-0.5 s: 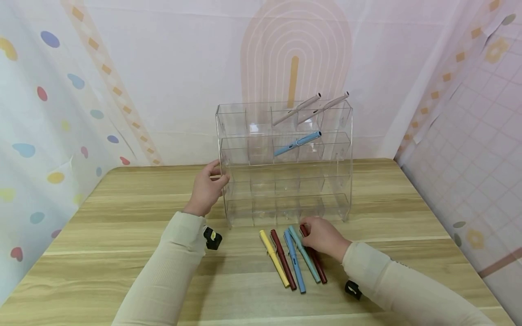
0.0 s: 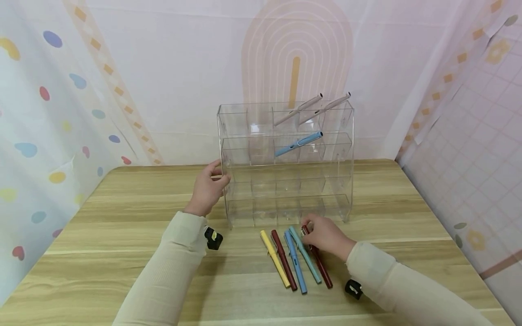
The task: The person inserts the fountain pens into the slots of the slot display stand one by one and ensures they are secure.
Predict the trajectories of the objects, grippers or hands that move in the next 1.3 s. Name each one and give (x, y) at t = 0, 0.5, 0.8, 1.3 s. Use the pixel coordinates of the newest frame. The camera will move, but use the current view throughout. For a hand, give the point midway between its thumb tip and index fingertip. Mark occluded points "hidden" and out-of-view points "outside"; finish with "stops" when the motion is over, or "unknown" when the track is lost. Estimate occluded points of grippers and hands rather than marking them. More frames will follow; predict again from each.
dark red fountain pen: (317, 256) (318, 250) (321, 237) (330, 213)
right hand: (290, 231) (296, 222) (302, 208) (319, 186)

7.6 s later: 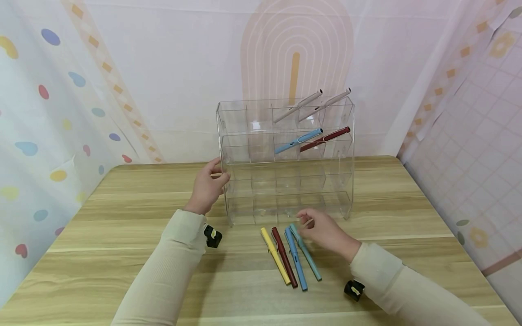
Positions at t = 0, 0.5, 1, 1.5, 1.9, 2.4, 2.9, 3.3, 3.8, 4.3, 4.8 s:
mint green fountain pen: (306, 252) (307, 253) (306, 252) (309, 252) (311, 250) (313, 239) (316, 220) (318, 199) (320, 174) (319, 162) (311, 165)
right hand: (285, 222) (280, 229) (279, 229) (280, 230) (284, 224) (291, 211) (301, 192) (313, 175) (326, 157) (326, 153) (315, 157)

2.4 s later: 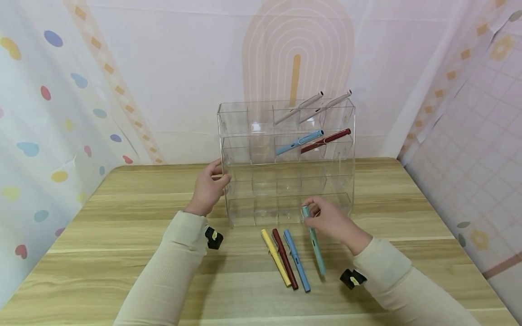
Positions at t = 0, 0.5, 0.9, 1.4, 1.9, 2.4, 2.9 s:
mint green fountain pen: (314, 241) (317, 222) (319, 201) (321, 175) (320, 164) (312, 166) (306, 170)
right hand: (291, 212) (301, 194) (313, 177) (327, 159) (327, 154) (316, 158) (308, 163)

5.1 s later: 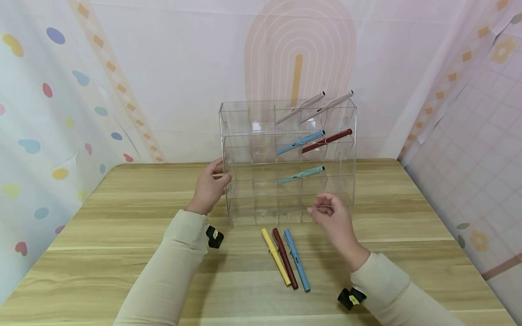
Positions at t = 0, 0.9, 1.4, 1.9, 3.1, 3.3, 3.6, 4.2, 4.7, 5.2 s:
blue fountain pen: (297, 260) (297, 260) (298, 261) (298, 260) (308, 245) (311, 236) (319, 220) (341, 188) (354, 167) (345, 166)
right hand: (301, 203) (277, 230) (272, 235) (273, 236) (288, 215) (295, 208) (310, 192) (343, 168) (361, 156) (347, 159)

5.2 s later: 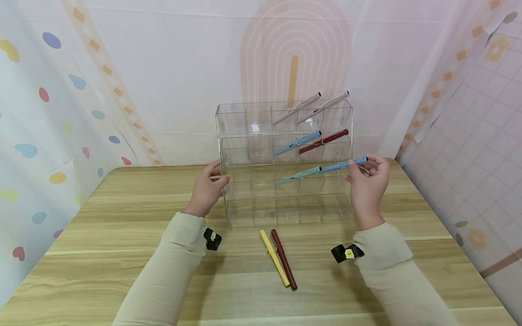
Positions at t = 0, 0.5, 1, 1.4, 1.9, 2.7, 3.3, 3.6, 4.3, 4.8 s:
blue fountain pen: (342, 166) (328, 170) (325, 172) stops
right hand: (343, 159) (330, 164) (325, 167) (325, 167) (326, 168) (314, 199) (280, 220) (270, 227) (260, 234) (260, 236)

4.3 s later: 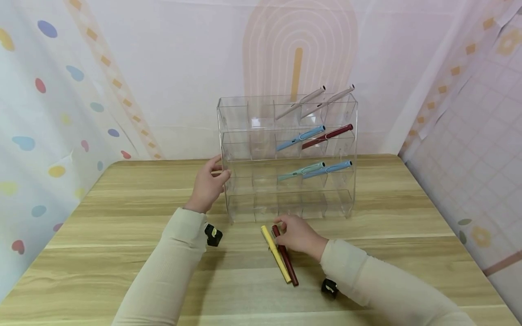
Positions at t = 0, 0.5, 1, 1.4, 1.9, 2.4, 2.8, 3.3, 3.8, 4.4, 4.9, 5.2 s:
dark red fountain pen: (285, 255) (287, 255) (288, 256) (292, 250) (298, 232) (306, 208) (312, 194) (311, 191) (303, 195) (300, 199) stops
right hand: (262, 230) (261, 232) (262, 236) (265, 225) (280, 205) (302, 185) (314, 179) (314, 182) (305, 189) (301, 193) (303, 196) (302, 198)

